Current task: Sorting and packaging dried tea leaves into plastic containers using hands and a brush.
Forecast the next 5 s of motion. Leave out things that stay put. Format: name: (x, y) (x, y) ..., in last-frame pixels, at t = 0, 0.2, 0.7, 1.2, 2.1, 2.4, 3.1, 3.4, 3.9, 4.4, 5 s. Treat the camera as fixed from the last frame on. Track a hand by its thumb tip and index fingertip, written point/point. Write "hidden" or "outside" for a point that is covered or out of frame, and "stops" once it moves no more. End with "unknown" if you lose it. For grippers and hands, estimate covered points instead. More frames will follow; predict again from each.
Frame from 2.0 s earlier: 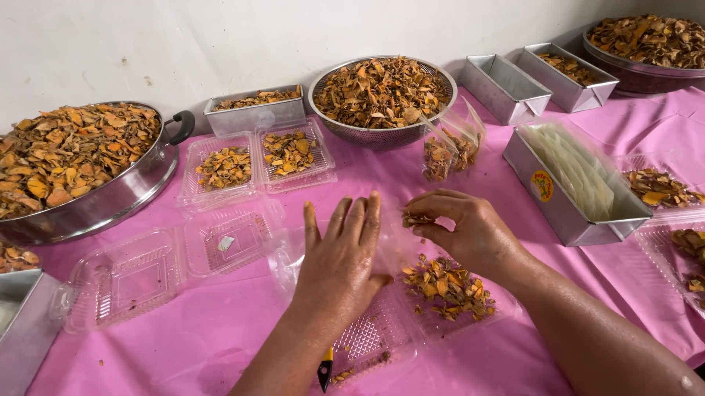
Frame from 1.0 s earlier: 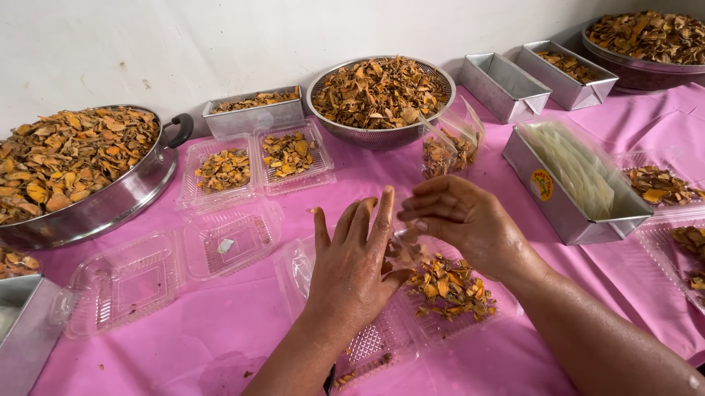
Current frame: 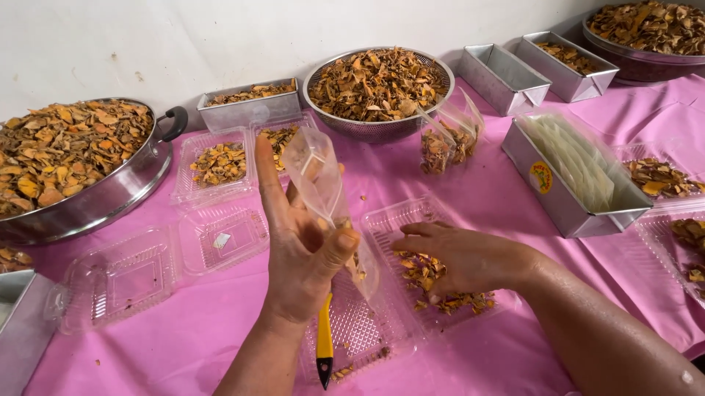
clear plastic zip bag: (328, 204) (331, 202) (385, 211) (399, 236) (403, 230) (400, 217) (327, 196) (351, 198) (383, 213) (397, 226) (395, 223)
small bunch of dried orange-brown leaves: (432, 275) (419, 265) (432, 258) (423, 213) (418, 216) (452, 284) (452, 284) (452, 284) (427, 272) (418, 210) (452, 287)
left hand: (351, 232)/(258, 140) (360, 243)/(252, 141) (417, 259)/(346, 166) (407, 269)/(402, 187) (430, 264)/(391, 183) (431, 263)/(356, 168) (366, 220)/(254, 143) (387, 231)/(279, 147) (410, 258)/(350, 168) (414, 269)/(383, 178) (428, 270)/(368, 172)
right hand: (429, 293)/(390, 245) (419, 261)/(388, 247) (419, 250)/(422, 249) (420, 218)/(412, 200) (423, 209)/(416, 194) (446, 201)/(439, 188) (418, 264)/(406, 257) (429, 257)/(405, 241) (420, 274)/(423, 279) (421, 216)/(415, 196) (426, 215)/(411, 187)

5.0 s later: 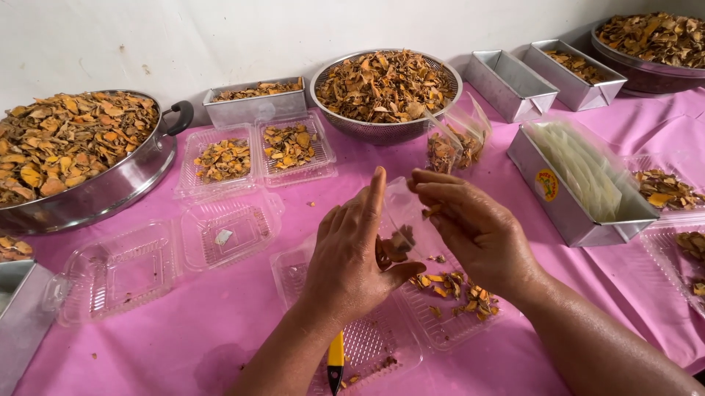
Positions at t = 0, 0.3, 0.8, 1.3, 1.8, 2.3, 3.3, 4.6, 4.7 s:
clear plastic zip bag: (400, 225) (383, 213) (365, 201) (402, 223) (404, 224) (394, 219) (391, 226) stops
small bunch of dried orange-brown leaves: (457, 293) (457, 293) (426, 285) (457, 285) (457, 285) (443, 288) (423, 312) (449, 315) (449, 315)
left hand: (431, 274)/(375, 173) (412, 257)/(316, 152) (402, 246)/(299, 149) (421, 272)/(384, 177) (437, 276)/(373, 173) (427, 268)/(358, 168) (412, 260)/(370, 167) (422, 269)/(357, 165) (422, 266)/(354, 164)
right hand: (431, 218)/(418, 189) (434, 212)/(416, 193) (405, 273)/(400, 273) (434, 206)/(435, 194) (451, 192)/(440, 185) (464, 292)/(443, 283) (416, 296)/(409, 289) (416, 213)/(408, 194) (419, 207)/(404, 186)

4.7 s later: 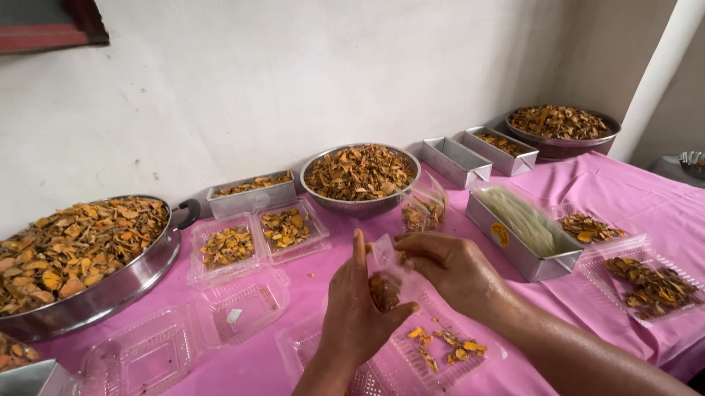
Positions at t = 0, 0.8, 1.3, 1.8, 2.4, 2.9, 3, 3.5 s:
clear plastic zip bag: (387, 275) (323, 247) (358, 254) (358, 255) (372, 262) (393, 273) (392, 274) (332, 251)
small bunch of dried orange-brown leaves: (447, 346) (447, 346) (431, 350) (455, 349) (440, 357) (454, 348) stops
left hand: (418, 306)/(356, 231) (354, 265)/(260, 225) (392, 279)/(303, 227) (394, 280)/(312, 225) (408, 298)/(336, 230) (422, 312)/(370, 239) (423, 311)/(363, 235) (362, 275)/(277, 222)
right hand: (408, 259)/(394, 245) (484, 341)/(449, 334) (437, 337)/(407, 335) (441, 322)/(432, 325) (438, 348)/(440, 353) (416, 256)/(408, 245) (413, 253)/(400, 245) (459, 336)/(435, 315)

